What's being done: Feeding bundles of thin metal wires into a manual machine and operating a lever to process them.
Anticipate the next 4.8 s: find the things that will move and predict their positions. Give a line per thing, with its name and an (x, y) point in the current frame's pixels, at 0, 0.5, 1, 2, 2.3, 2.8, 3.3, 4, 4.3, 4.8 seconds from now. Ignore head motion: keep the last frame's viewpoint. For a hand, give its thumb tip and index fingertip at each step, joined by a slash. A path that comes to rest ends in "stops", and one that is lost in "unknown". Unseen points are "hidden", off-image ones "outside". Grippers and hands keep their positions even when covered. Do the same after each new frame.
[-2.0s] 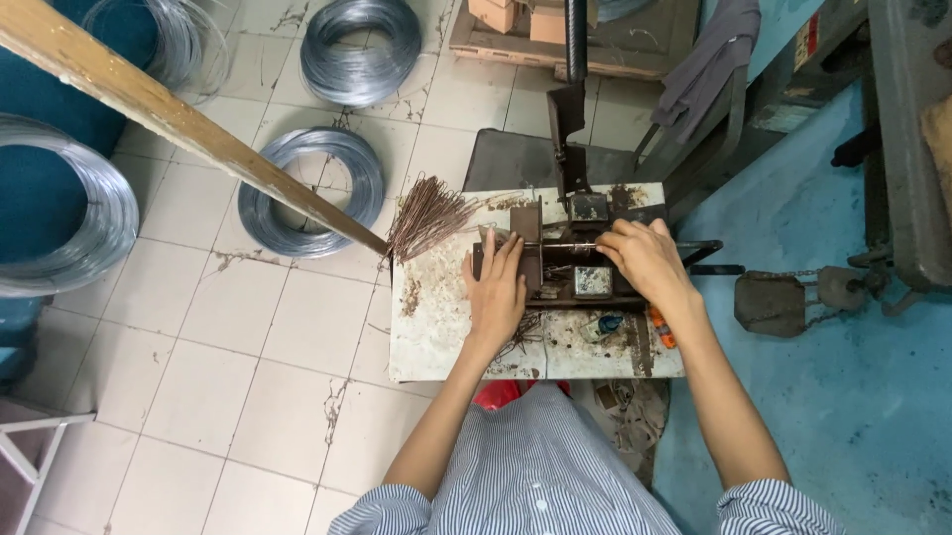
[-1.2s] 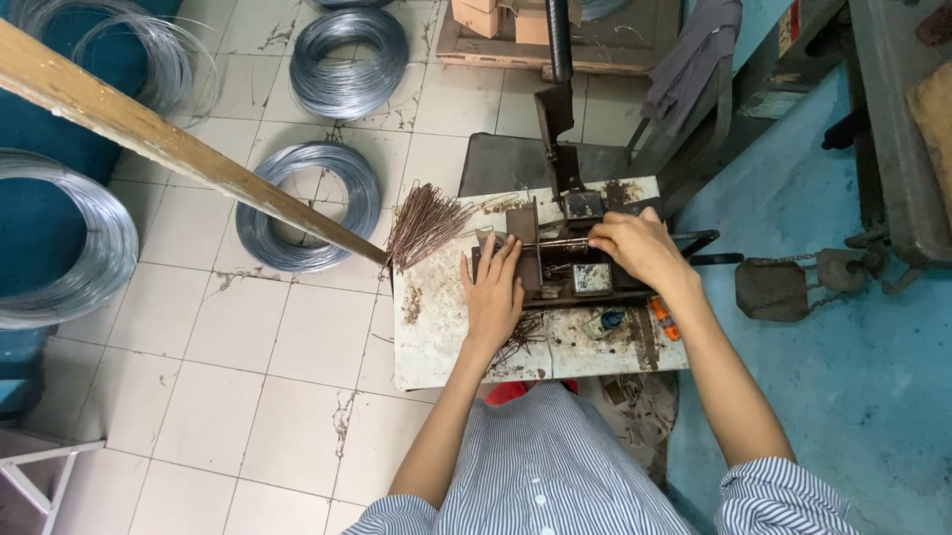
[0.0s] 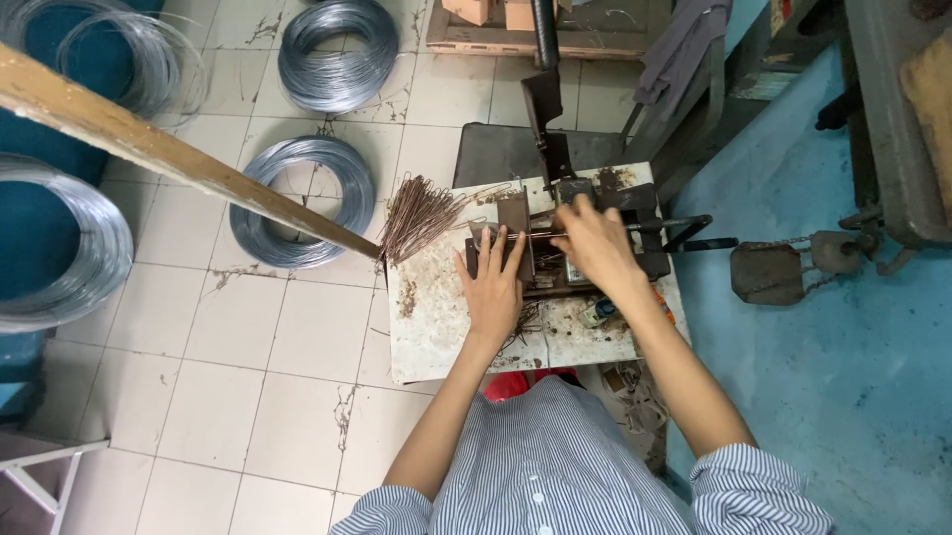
black crank handle with shaft: (689, 235) (689, 235) (689, 235) (689, 235) (689, 235) (690, 232) (685, 233) (684, 235) (681, 226) (718, 231)
left hand: (509, 277)/(525, 233) (513, 275)/(526, 234) (536, 263)/(526, 235) stops
right hand: (554, 247)/(559, 225) (554, 256)/(565, 254) (522, 327)/(540, 278) (569, 313)/(578, 288) (694, 223)/(730, 214) (693, 206)/(694, 213) (689, 198)/(682, 217) (660, 205)/(677, 227) (656, 199)/(671, 198) (676, 222)/(681, 212)

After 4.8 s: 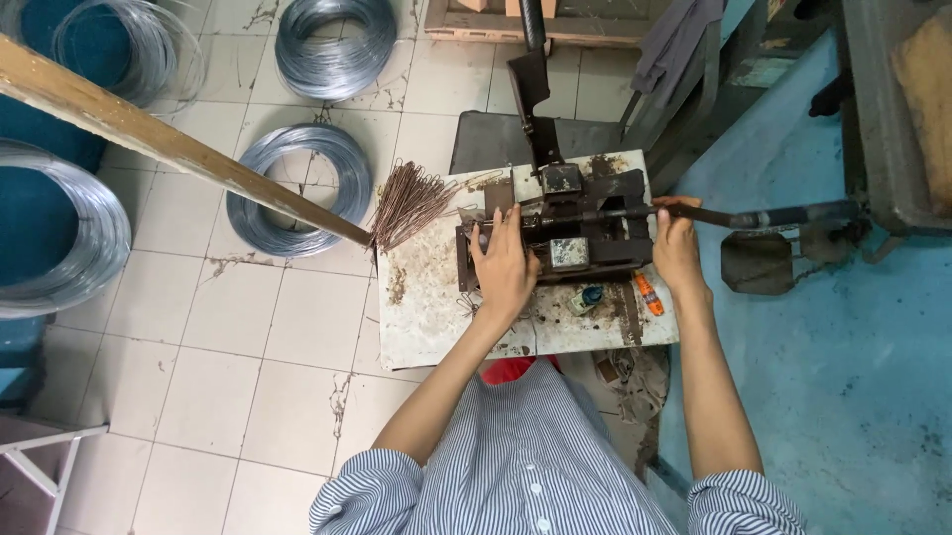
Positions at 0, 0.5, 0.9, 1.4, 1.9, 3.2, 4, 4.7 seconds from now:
black hinged clamp lever: (531, 74) (531, 74) (531, 74) (531, 74) (548, 85) (573, 237) (574, 233) (572, 227)
black crank handle with shaft: (702, 215) (667, 214) (675, 218) (681, 231) (681, 231) (671, 222) (691, 253) (676, 153)
left hand: (528, 252)/(518, 205) (528, 252)/(515, 210) (530, 253)/(514, 209) (530, 256)/(516, 216) (535, 252)/(516, 216) (687, 328)/(672, 277) (659, 310)/(648, 263) (662, 307)/(652, 266)
right hand: (665, 208)/(670, 199) (656, 187)/(665, 185) (656, 196)/(663, 239) (559, 84)/(579, 53) (534, 71)/(542, 51) (675, 247)/(684, 212) (738, 311)/(747, 279) (710, 109)/(727, 57)

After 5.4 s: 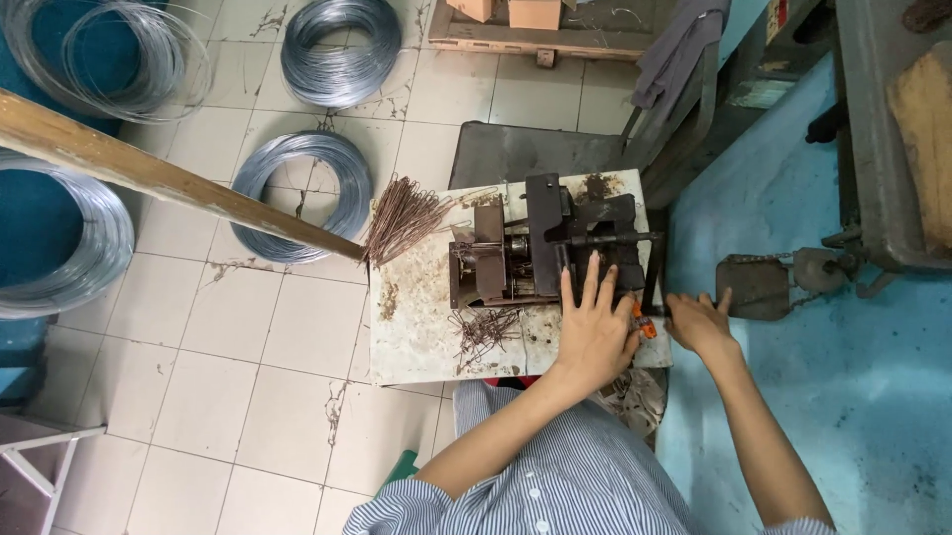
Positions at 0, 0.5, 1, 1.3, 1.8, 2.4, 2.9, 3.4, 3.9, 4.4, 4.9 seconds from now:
black crank handle with shaft: (653, 275) (690, 263) (666, 179) (651, 215) (658, 275) (704, 228) (668, 180) (659, 238) (665, 284) (700, 211) (673, 179)
left hand: (639, 334)/(631, 297) (650, 345)/(641, 304) (660, 353)/(650, 312) (650, 343)/(639, 307) (645, 331)/(631, 297) (653, 340)/(640, 300) (653, 339)/(640, 299) (649, 334)/(636, 298) (644, 329)/(633, 297) (656, 334)/(644, 298) (654, 332)/(642, 298)
right hand: (667, 321)/(670, 299) (762, 300)/(751, 284) (700, 134)/(704, 98) (666, 198)/(662, 178) (671, 329)/(678, 303) (771, 243)/(767, 234) (684, 139)/(697, 83) (653, 239)/(646, 215) (680, 341)/(680, 326) (750, 212)/(749, 199) (691, 151)/(718, 96)

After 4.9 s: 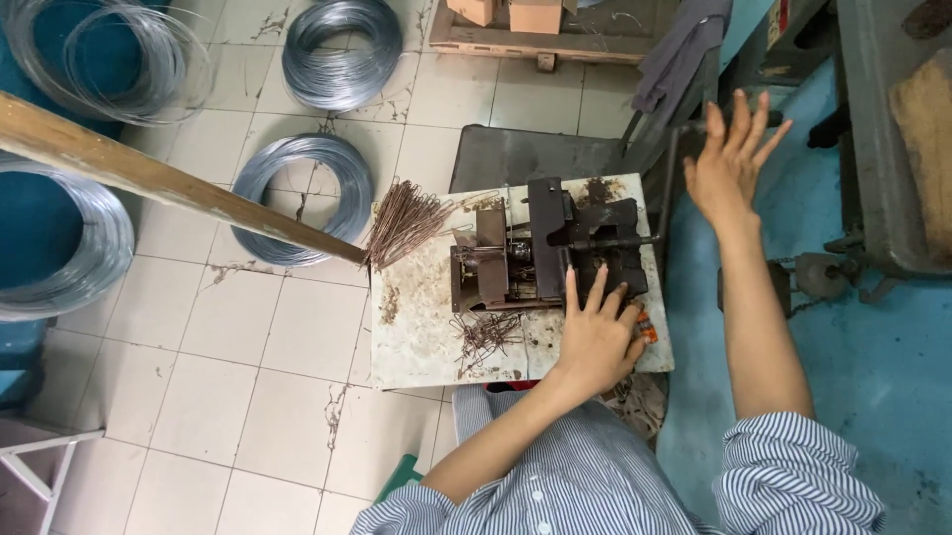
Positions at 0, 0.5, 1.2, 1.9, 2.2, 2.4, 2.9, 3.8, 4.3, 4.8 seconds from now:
black crank handle with shaft: (668, 186) (648, 215) (658, 283) (690, 257) (685, 221) (682, 199) (662, 185) (658, 263) (680, 288) (694, 253)
right hand: (686, 158)/(713, 105) (659, 212)/(655, 171) (671, 335)/(667, 314) (750, 289)/(744, 264) (751, 218)/(746, 166) (754, 207)/(761, 103) (677, 145)/(690, 110) (659, 308)/(657, 284) (715, 350)/(713, 322) (746, 282)/(745, 276)

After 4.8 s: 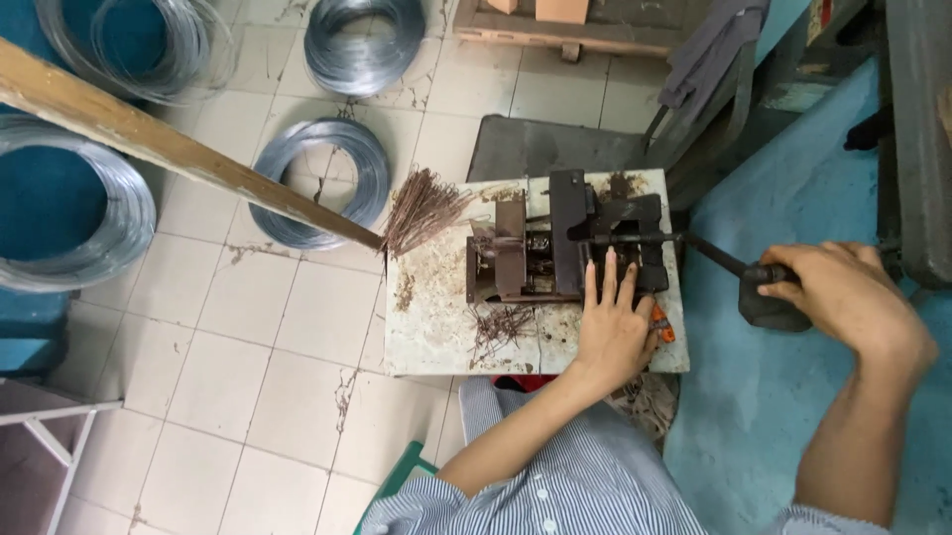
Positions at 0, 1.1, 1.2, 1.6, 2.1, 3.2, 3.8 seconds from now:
black hinged clamp lever: (582, 254) (585, 254) (585, 254) (589, 260) (588, 253) (553, 92) (553, 92)
black crank handle with shaft: (716, 256) (678, 254) (678, 255) (687, 266) (687, 266) (687, 266) (689, 255)
left hand: (660, 334)/(643, 307) (662, 330)/(652, 304) (662, 328)/(652, 303) (627, 286)/(634, 271) (512, 229)/(511, 213) (523, 233)/(513, 211) (523, 215)/(518, 190)
right hand: (766, 287)/(765, 281) (671, 292)/(668, 263) (670, 293)/(669, 260) (657, 293)/(682, 274) (571, 310)/(583, 282) (573, 88)/(578, 77) (675, 227)/(667, 254)

